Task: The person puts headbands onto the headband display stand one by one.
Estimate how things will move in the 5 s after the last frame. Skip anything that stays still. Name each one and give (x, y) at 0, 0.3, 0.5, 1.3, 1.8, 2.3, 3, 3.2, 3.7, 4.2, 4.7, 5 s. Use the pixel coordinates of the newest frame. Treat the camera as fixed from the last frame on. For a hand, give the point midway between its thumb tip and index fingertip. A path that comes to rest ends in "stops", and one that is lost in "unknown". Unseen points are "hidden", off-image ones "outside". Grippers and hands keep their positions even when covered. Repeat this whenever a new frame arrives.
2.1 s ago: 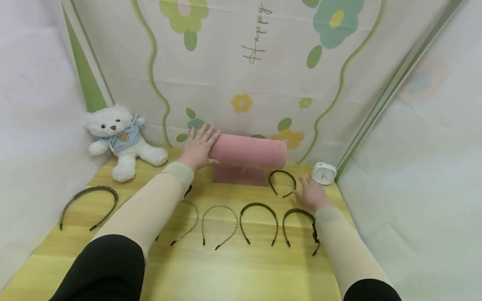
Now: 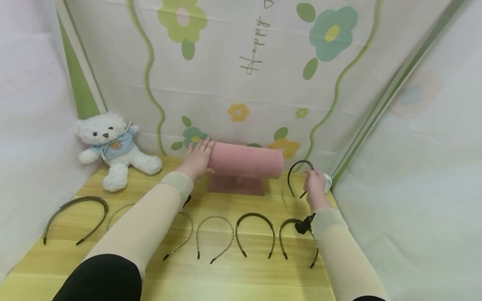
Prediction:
black headband with silver rhinestones: (300, 176) (294, 172) (292, 168) (290, 165) (285, 162) (282, 160) (279, 159) (279, 159) (268, 160) (266, 162) stops
right hand: (309, 170) (305, 163) (302, 162) (293, 154) (288, 150) (284, 147) (283, 145) (283, 145) (270, 146) (265, 151) (265, 157) (261, 157)

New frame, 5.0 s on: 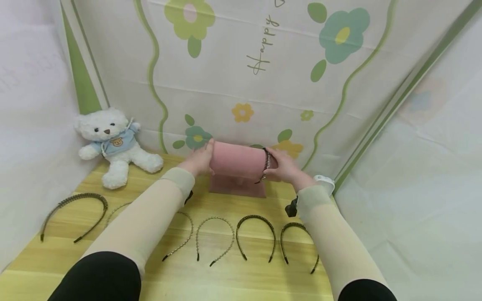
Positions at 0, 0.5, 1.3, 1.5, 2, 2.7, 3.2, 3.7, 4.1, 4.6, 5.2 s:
black headband with silver rhinestones: (267, 163) (247, 160) (237, 160) stops
thin gold headband: hidden hidden hidden hidden (340, 251) (340, 250) (342, 251) (343, 239) (348, 210) (327, 195) (314, 185)
right hand: (265, 159) (245, 157) (245, 148) (277, 148) (328, 209) (347, 241) (355, 244) (357, 227) (350, 195) (329, 186) (315, 174)

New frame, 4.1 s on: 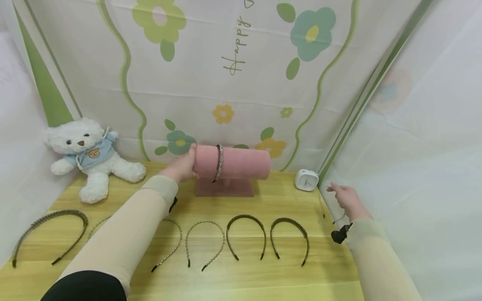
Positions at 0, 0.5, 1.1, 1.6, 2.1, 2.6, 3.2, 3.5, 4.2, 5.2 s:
thin gold headband: (330, 201) (310, 189) (296, 180) (281, 173) (274, 167) (270, 165) (265, 165) (258, 164) (257, 164) (249, 162)
right hand: (332, 187) (312, 180) (298, 170) (290, 162) (279, 155) (271, 151) (265, 150) (260, 149) (258, 161) (246, 162)

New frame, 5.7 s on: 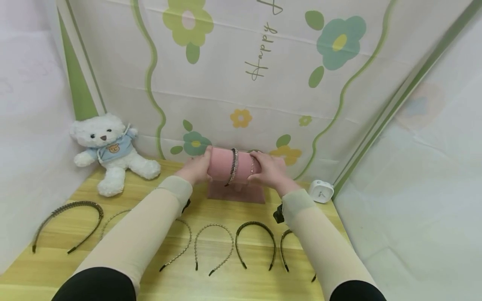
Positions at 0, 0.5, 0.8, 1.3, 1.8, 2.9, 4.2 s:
thin gold headband: (252, 167) (244, 167) stops
brown toothed headband: (291, 246) (291, 246) (291, 246) (291, 246) (291, 246) (305, 253) (318, 205)
right hand: (249, 166) (240, 165) (239, 164) (264, 161) (301, 207) (307, 238) (310, 190)

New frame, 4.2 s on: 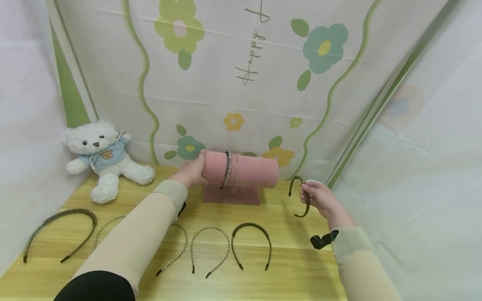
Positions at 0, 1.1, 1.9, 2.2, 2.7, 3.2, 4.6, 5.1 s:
brown toothed headband: (303, 196) (279, 174) (273, 173) (268, 172) (268, 172) (264, 172) (244, 171) (244, 171)
right hand: (301, 188) (278, 164) (271, 163) (270, 165) (268, 164) (261, 168) (249, 163) (248, 212)

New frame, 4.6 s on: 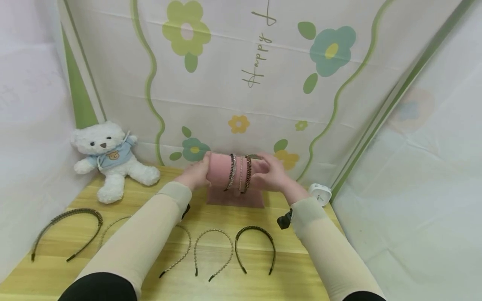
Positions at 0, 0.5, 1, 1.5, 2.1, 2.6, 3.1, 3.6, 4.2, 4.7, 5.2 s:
dark brown toothed headband: (255, 245) (255, 245) (255, 244) (255, 236) (282, 210) (291, 209) (302, 195) (294, 179) (285, 176) (278, 175) (277, 175)
right hand: (254, 166) (252, 215) (253, 231) (260, 222) (282, 199) (298, 195) (305, 182) (296, 167) (284, 164) (279, 162) (277, 163)

